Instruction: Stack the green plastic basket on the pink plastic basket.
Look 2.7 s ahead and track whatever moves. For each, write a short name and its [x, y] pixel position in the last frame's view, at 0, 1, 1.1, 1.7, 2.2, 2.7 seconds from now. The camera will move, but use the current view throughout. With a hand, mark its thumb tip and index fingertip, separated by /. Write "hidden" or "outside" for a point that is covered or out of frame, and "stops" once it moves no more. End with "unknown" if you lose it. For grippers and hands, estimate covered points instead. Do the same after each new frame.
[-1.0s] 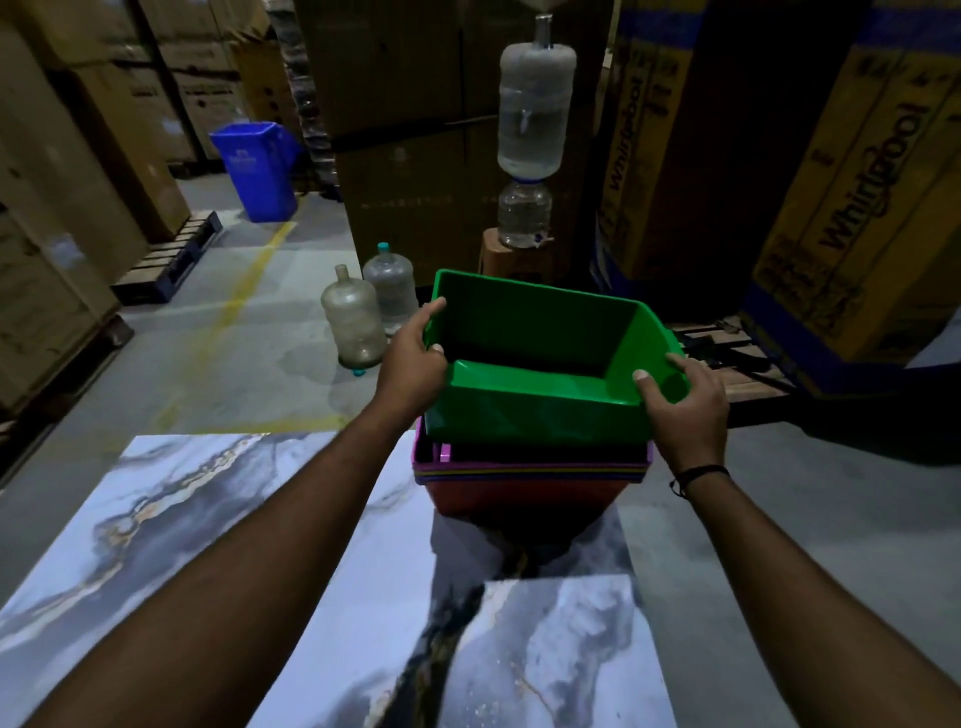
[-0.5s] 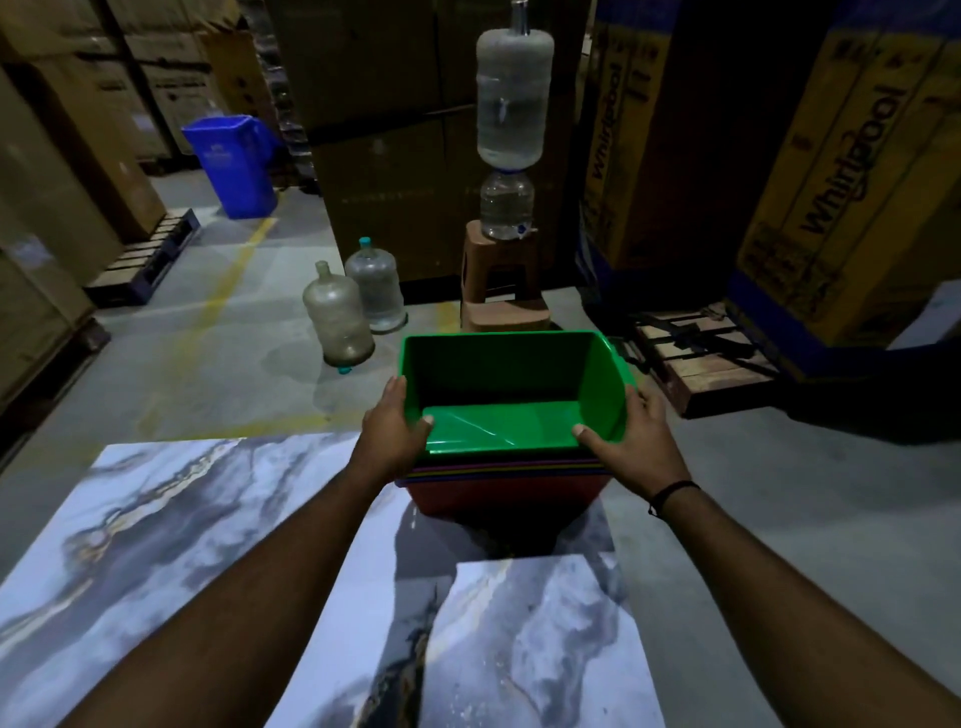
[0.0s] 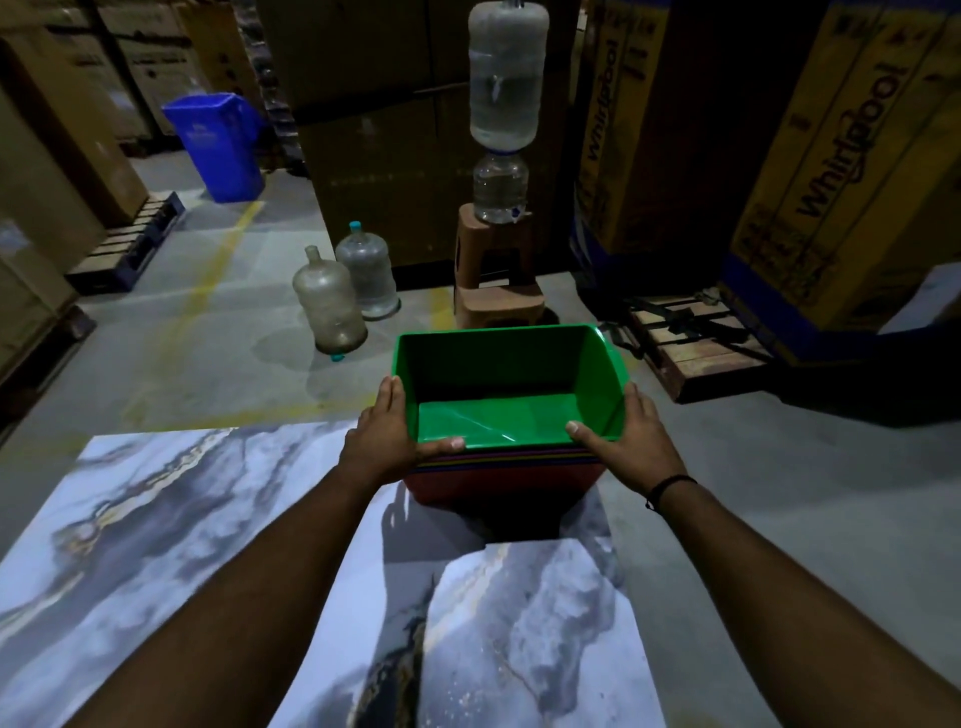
left hand: [466, 442]/[395, 376] [464, 443]/[394, 403] [474, 449]/[396, 404] [478, 445]/[399, 404] [468, 447]/[410, 410] [473, 524]/[455, 441]
right hand: [571, 425]/[628, 380] [574, 431]/[631, 399] [564, 435]/[631, 400] [558, 435]/[629, 395] [573, 434]/[632, 405] [517, 511]/[523, 440]

